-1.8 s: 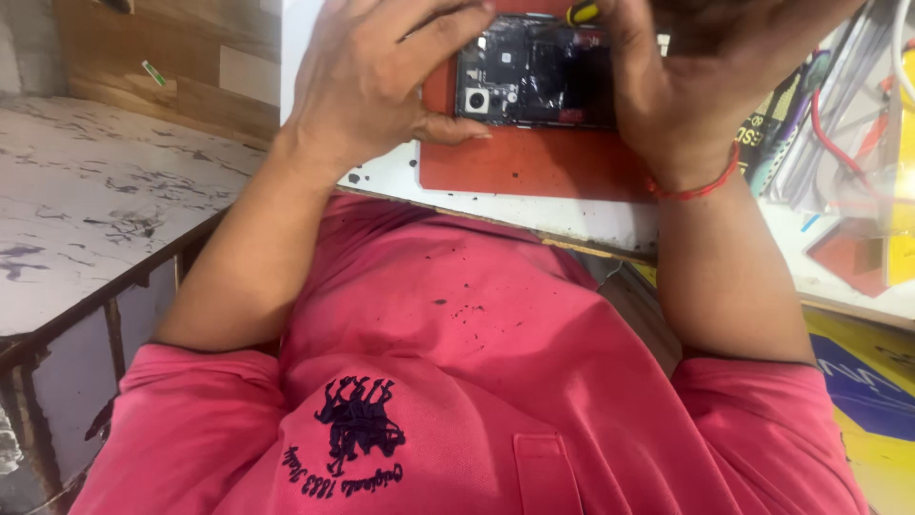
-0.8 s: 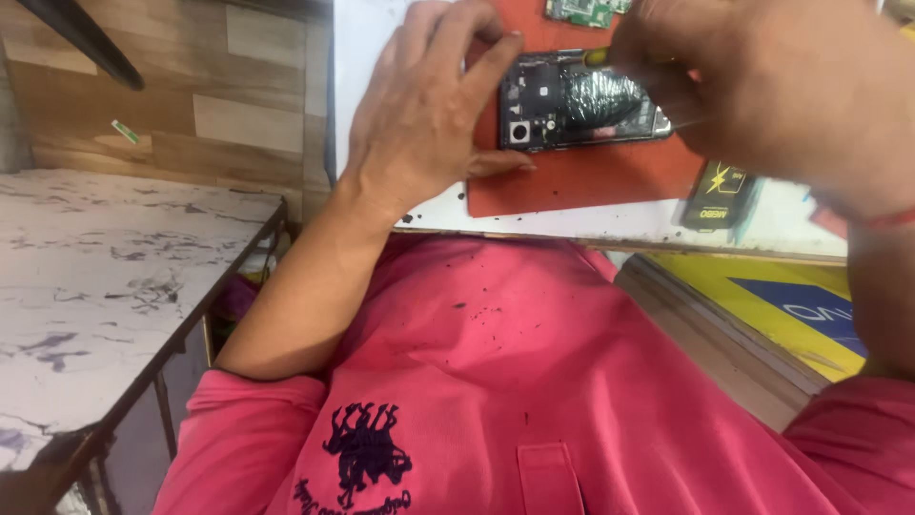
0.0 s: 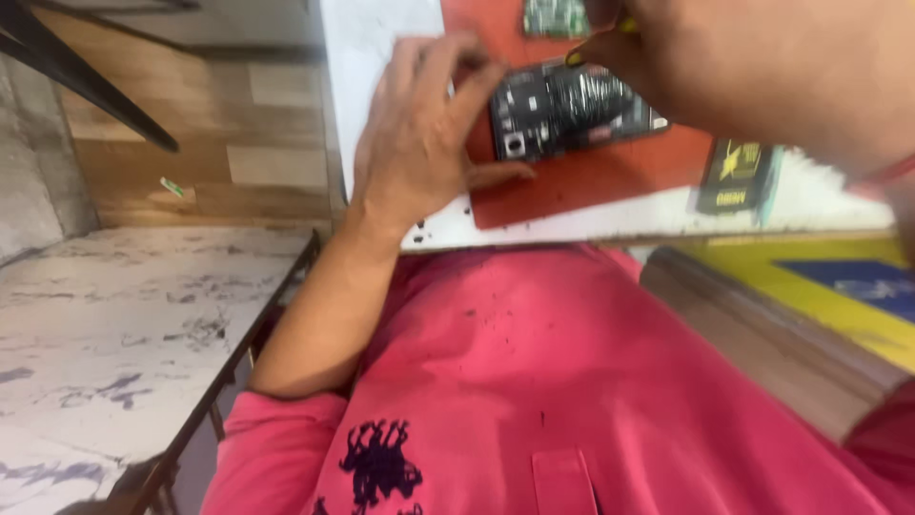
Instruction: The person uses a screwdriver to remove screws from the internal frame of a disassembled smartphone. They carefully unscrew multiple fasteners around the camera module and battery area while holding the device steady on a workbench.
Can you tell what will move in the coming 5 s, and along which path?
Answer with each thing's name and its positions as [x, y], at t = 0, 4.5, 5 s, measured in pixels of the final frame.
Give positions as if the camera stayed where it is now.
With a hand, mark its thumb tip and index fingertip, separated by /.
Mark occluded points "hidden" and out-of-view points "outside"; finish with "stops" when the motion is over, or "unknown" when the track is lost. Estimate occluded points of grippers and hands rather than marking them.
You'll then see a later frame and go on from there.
left hand: [520, 175]/[500, 62] [523, 173]/[475, 72] [519, 171]/[480, 80]

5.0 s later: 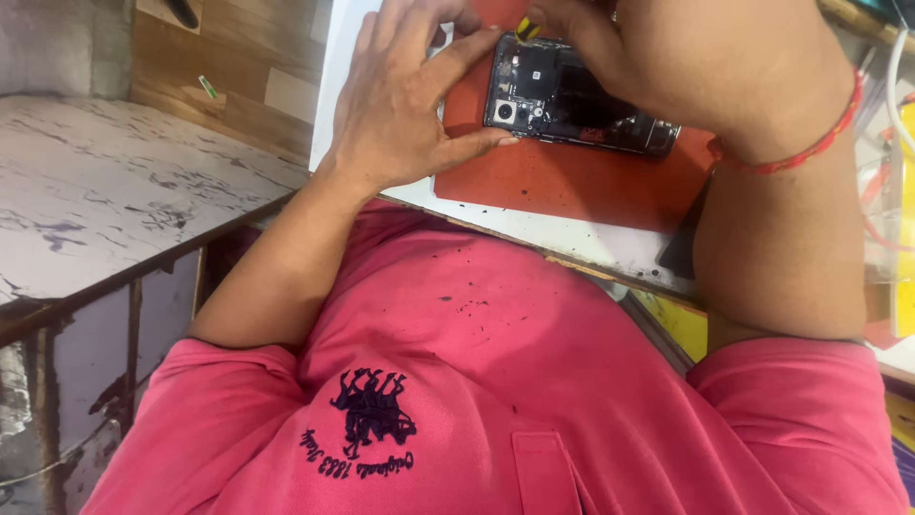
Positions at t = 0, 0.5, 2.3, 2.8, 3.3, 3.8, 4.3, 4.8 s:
yellow and black screwdriver: hidden [543, 38] [513, 28] [512, 25] [576, 73] [623, 110] [585, 110] [595, 97]
left hand: [500, 146]/[486, 41] [500, 142]/[490, 43] [482, 137]/[489, 93] [481, 136]/[487, 90] [484, 134]/[489, 85] [496, 136]/[512, 36] [497, 145]/[491, 45] [495, 143]/[489, 36]

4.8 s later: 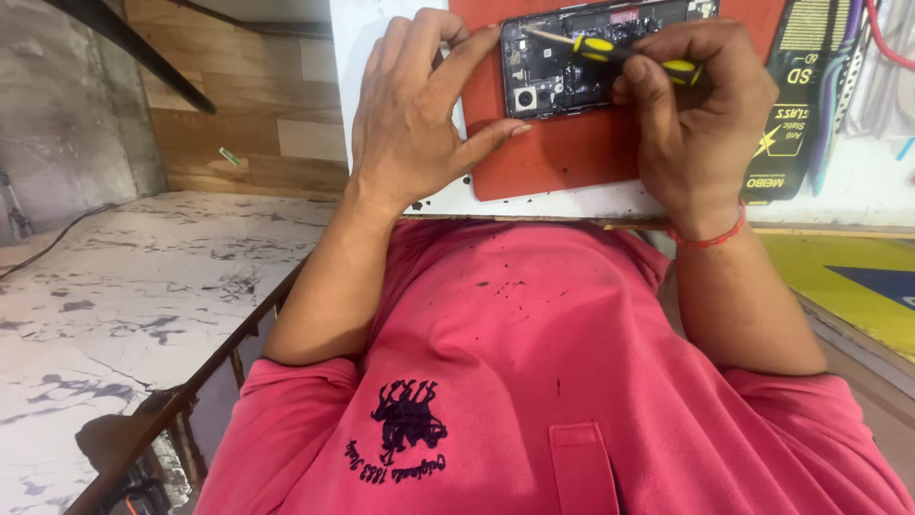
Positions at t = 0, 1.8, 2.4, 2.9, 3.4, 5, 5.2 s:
yellow and black screwdriver: [618, 53] hidden outside outside outside hidden [600, 35]
left hand: [521, 131]/[490, 27] [515, 131]/[488, 34] [516, 123]/[484, 24] [515, 129]/[485, 28] [513, 109]/[481, 24] [553, 117]/outside [511, 122]/[473, 42]

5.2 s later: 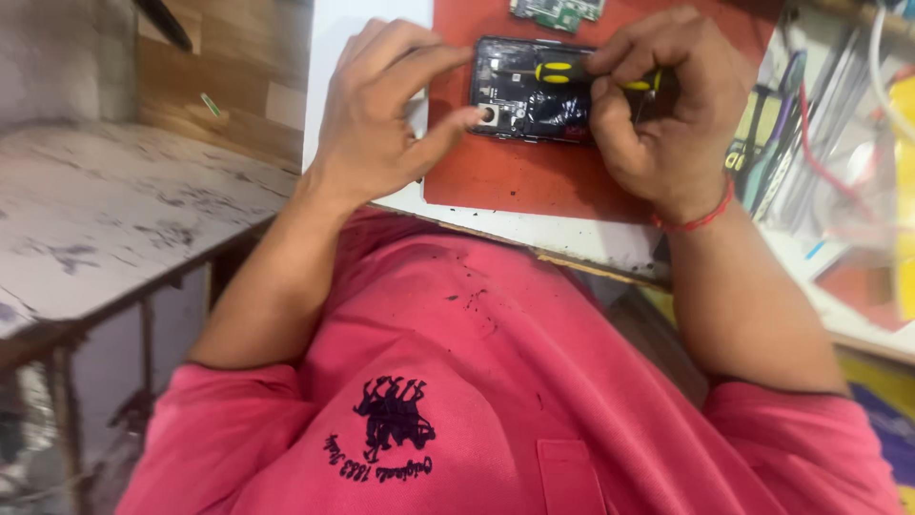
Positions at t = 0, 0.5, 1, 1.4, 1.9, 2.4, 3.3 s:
yellow and black screwdriver: [580, 72] [568, 63] [570, 63] [574, 69] hidden hidden [643, 32]
left hand: [486, 134]/[466, 48] [490, 144]/[465, 37] [490, 118]/[461, 39] [483, 74]/[468, 68] unknown
right hand: [614, 69]/[640, 66] [599, 62]/[621, 63] [601, 63]/[626, 63] [615, 55]/[644, 57] outside outside [670, 19]/outside

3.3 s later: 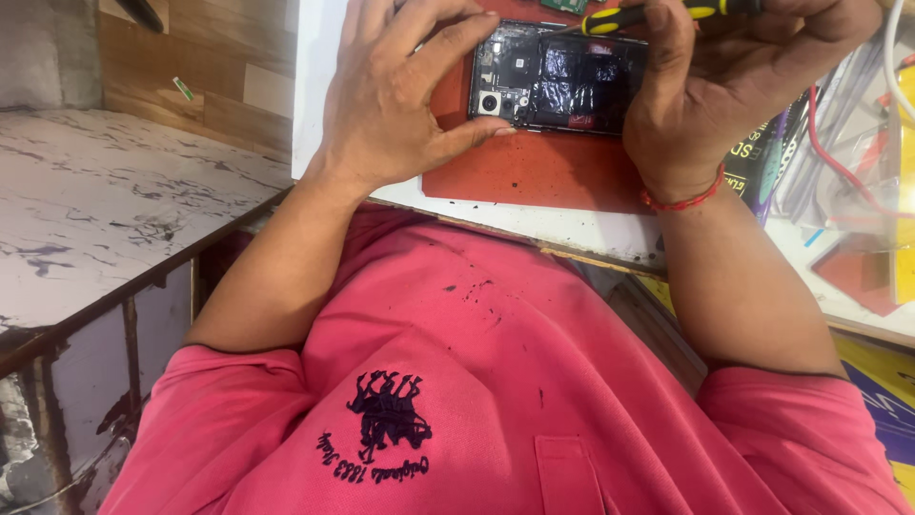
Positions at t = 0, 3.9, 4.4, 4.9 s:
yellow and black screwdriver: [636, 16] hidden outside [577, 78]
left hand: [497, 133]/[480, 30] [476, 120]/[465, 22] [474, 123]/[463, 28] [474, 130]/[465, 31]

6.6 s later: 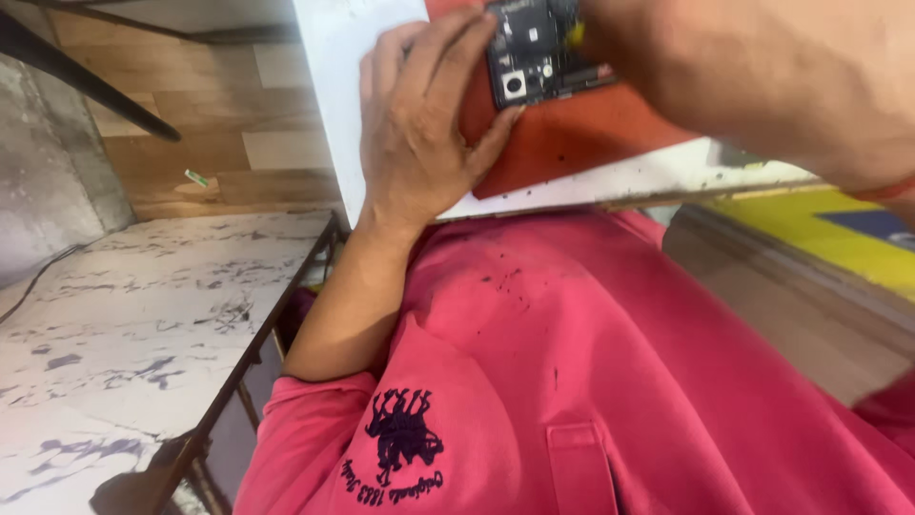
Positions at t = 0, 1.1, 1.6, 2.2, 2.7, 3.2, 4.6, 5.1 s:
yellow and black screwdriver: [578, 33] [585, 25] [606, 18] [634, 30] [720, 12] [694, 54] [539, 77] [508, 84]
left hand: [509, 112]/[486, 22] [503, 114]/[475, 28] [508, 108]/[482, 22] [516, 113]/[491, 37] [510, 73]/[506, 80] [508, 92]/[505, 44] [498, 130]/[482, 87] [490, 133]/[477, 83]
right hand: [584, 53]/[576, 27] [590, 47]/[606, 13] [596, 37]/[620, 9] [666, 42]/[675, 33] [737, 39]/[783, 22] [717, 67]/[769, 50] [571, 100]/[562, 76] [558, 83]/[519, 66]

